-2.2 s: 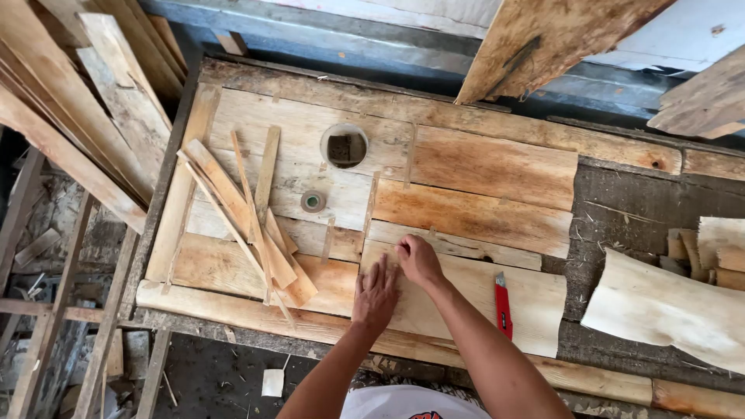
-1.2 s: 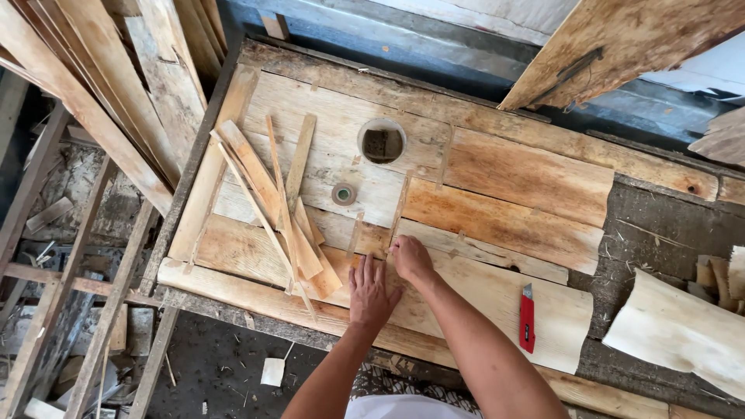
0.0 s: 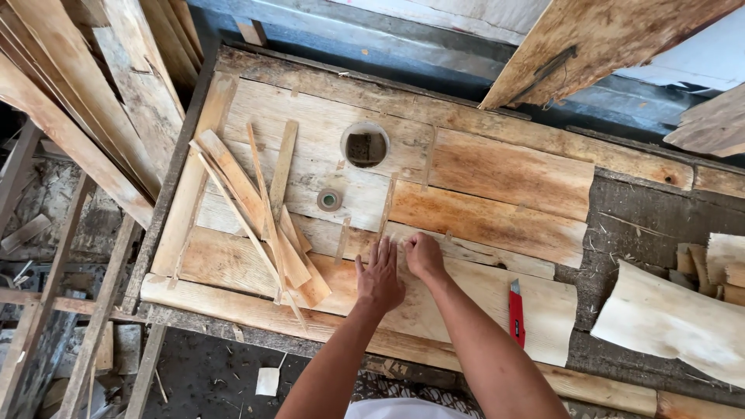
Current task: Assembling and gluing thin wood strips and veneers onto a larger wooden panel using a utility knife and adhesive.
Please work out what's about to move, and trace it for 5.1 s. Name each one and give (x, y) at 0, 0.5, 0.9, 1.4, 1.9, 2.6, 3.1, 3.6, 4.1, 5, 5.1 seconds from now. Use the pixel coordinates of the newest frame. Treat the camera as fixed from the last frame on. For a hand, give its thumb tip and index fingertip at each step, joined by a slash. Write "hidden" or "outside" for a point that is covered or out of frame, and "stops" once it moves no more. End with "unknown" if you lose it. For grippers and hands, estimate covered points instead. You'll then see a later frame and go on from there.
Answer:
left hand: (397, 283)/(391, 241) (398, 284)/(391, 241) (397, 283)/(390, 243) (391, 285)/(390, 244) (384, 283)/(391, 243) (386, 283)/(389, 244) (385, 284)/(389, 245) (368, 301)/(372, 290) (369, 305)/(376, 291) stops
right hand: (403, 243)/(409, 245) (405, 240)/(418, 240) (401, 242)/(419, 242) (400, 247)/(417, 244) (399, 245)/(417, 243) (398, 246)/(416, 243) (412, 250)/(415, 250) (401, 318)/(410, 290) (402, 317)/(411, 286) (415, 320)/(412, 288) (416, 317)/(410, 287)

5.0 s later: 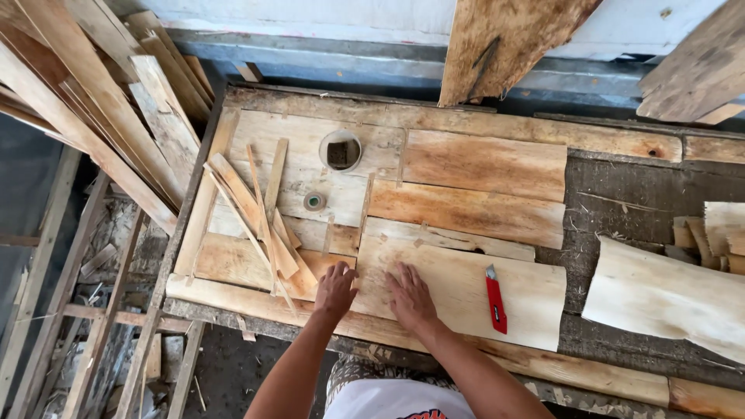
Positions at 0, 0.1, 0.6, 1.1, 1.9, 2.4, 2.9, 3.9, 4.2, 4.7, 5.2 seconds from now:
small roll of brown tape: (314, 201) (314, 201) (314, 201) (326, 206) (363, 252) (346, 265) (340, 250) (340, 248) hidden hidden hidden
long strip of brown tape: hidden hidden hidden hidden hidden (370, 262) (386, 253) (372, 251) (361, 254) (365, 251) (352, 262)
left hand: (357, 292)/(356, 277) (355, 290)/(354, 275) (325, 232)/(317, 224) (327, 215)/(325, 209) (369, 263)/(363, 258) (366, 266)/(356, 265) (356, 250)/(348, 260) (358, 246)/(345, 257) (361, 250)/(341, 261) (352, 247)/(337, 259) (360, 248)/(345, 255)
right hand: (392, 303)/(388, 273) (392, 299)/(387, 272) (380, 271)/(389, 274) (369, 256)/(374, 253) (370, 258)/(372, 248) (381, 263)/(384, 265) (419, 249)/(420, 234) (388, 249)/(384, 235) (360, 255)/(359, 252) (372, 250)/(369, 233) (348, 255)/(353, 246)

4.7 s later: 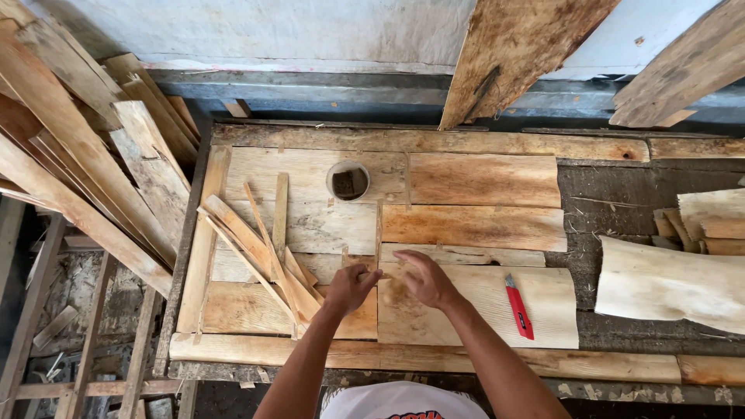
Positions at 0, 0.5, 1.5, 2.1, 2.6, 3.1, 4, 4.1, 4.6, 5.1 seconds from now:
small roll of brown tape: hidden hidden hidden (354, 232) (334, 225) stops
long strip of brown tape: (392, 272) (384, 285) (381, 265) (384, 239) (381, 223) (389, 212) (385, 192) (387, 183) (376, 157) (380, 162)
left hand: (379, 271)/(363, 284) (390, 270)/(372, 280) (376, 258)/(374, 266) (363, 235)/(355, 231) (344, 233)/(335, 222) (385, 217)/(382, 214) (373, 199)/(374, 205) (367, 195)/(368, 203) (362, 173)/(359, 185) (363, 172)/(359, 183)
right hand: (402, 271)/(395, 254) (381, 279)/(383, 270) (378, 261)/(385, 266) (386, 233)/(385, 238) (383, 220)/(388, 219) (396, 204)/(405, 198) (400, 180)/(394, 183) (409, 170)/(405, 172) (416, 148)/(411, 156) (368, 176)/(380, 181)

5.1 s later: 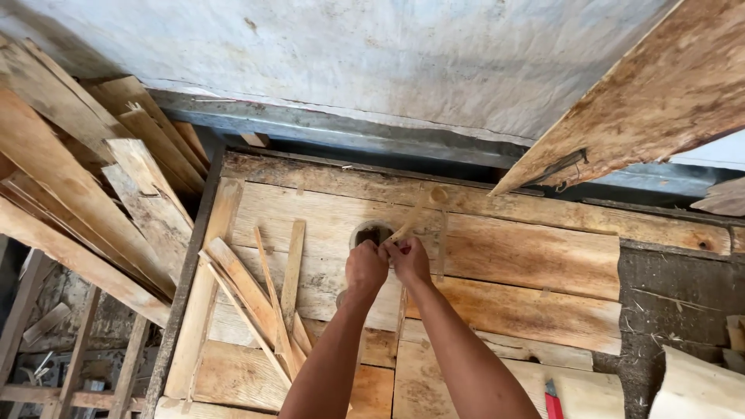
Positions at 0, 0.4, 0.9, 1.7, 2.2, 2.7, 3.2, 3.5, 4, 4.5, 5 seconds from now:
long strip of brown tape: (403, 230) (398, 232) (391, 236) (356, 304) (337, 322) (338, 325) (342, 329) (339, 334) (337, 332) (339, 340) (399, 369)
thin narrow orange wood strip: (274, 300) (274, 300) (274, 300) (274, 300) (300, 309) (314, 314) (308, 323) stops
left hand: (382, 245)/(376, 256) (380, 250)/(374, 258) (380, 257)/(376, 266) (324, 373)/(326, 385) (285, 407)/outside (283, 415)/outside (284, 418)/outside outside outside outside outside
right hand: (386, 243)/(400, 248) (380, 242)/(402, 245) (384, 242)/(404, 241) (377, 248)/(396, 249) (376, 248)/(395, 254) (384, 242)/(397, 251) (392, 243)/(404, 246) (392, 247)/(405, 248) (399, 246)/(412, 252) (386, 255)/(391, 259) (455, 276)/(458, 273)

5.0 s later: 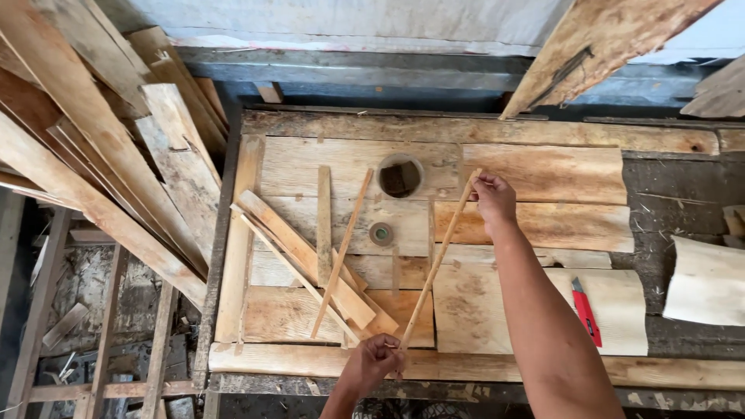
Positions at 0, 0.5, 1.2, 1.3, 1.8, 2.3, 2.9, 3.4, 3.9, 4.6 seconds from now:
long strip of brown tape: (435, 265) (458, 317) (451, 355) (448, 354) (444, 343) stops
left hand: (401, 356)/(402, 350) (450, 395)/(432, 385) (453, 295)/(445, 289) (447, 291)/(441, 283) (433, 287)/(437, 269) stops
right hand: (474, 181)/(475, 179) (465, 234)/(466, 234) (459, 273)/(461, 273) (456, 273)/(458, 274) (445, 267)/(449, 264) stops

